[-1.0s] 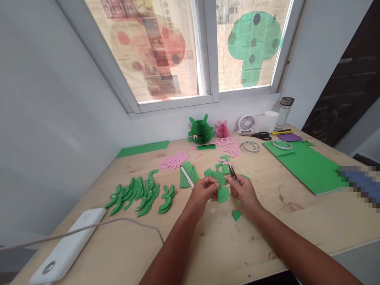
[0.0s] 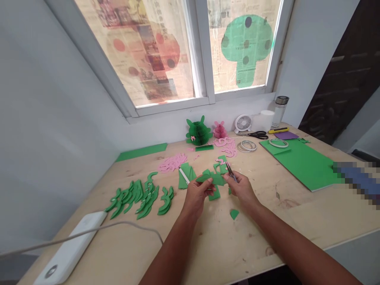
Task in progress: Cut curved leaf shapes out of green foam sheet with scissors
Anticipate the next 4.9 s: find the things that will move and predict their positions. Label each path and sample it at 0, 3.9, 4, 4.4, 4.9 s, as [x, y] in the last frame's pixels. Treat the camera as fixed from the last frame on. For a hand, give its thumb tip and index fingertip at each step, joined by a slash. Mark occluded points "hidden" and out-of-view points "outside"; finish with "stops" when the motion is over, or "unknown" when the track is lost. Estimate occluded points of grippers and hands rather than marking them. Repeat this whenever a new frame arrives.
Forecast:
right hand: [224, 176]/[225, 181] [220, 185]/[224, 184] [220, 186]/[224, 184] [222, 183]/[225, 184] [221, 181]/[226, 183]

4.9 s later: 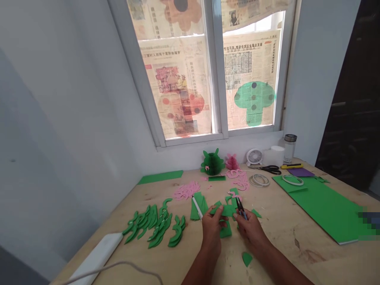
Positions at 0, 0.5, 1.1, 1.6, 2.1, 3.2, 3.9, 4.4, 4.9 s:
small dark snip scissors: [241, 209] [242, 209] [242, 208] [240, 211] [233, 218] stops
small green foam piece: [224, 210] [225, 211] [225, 210] [220, 207] [217, 205] [219, 207] stops
left hand: [225, 206]/[221, 208] [223, 211]/[221, 213] [225, 212]/[223, 215] [220, 210]/[215, 211] [217, 209]/[207, 211] [220, 209]/[213, 212] stops
right hand: [232, 213]/[238, 217] [233, 212]/[239, 217] [233, 212]/[237, 215] [238, 206]/[235, 214] [231, 210]/[229, 222] stops

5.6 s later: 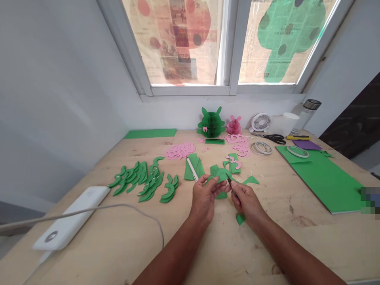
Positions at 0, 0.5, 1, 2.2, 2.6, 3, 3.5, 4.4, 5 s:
small green foam piece: [219, 175] [217, 176] [215, 177] [215, 179] [212, 181] stops
left hand: [220, 179]/[210, 179] [220, 179]/[210, 179] [218, 177]/[207, 177] [226, 181]/[223, 181] [224, 181]/[222, 182] stops
right hand: [232, 181]/[227, 192] [231, 181]/[227, 193] [230, 182]/[227, 194] [232, 182]/[227, 196] [230, 184]/[226, 199] stops

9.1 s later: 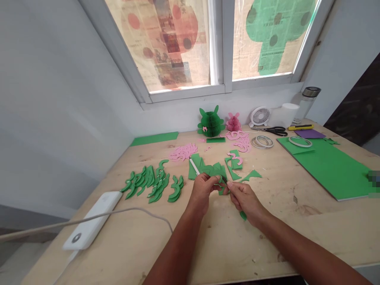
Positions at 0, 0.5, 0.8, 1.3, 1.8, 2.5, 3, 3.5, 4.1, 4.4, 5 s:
small green foam piece: [214, 172] [215, 173] [215, 173] [215, 173] [215, 174] [215, 174] [216, 174] [217, 175] [219, 177] [221, 173] [222, 174]
left hand: [222, 177]/[220, 180] [222, 179]/[222, 182] [222, 180]/[221, 183] [222, 181]/[223, 183] [220, 183]/[222, 186] [220, 181]/[219, 183] [220, 182]/[220, 183] [221, 185]/[220, 186] [221, 181]/[215, 185] [222, 176]/[216, 179] [225, 177]/[217, 181]

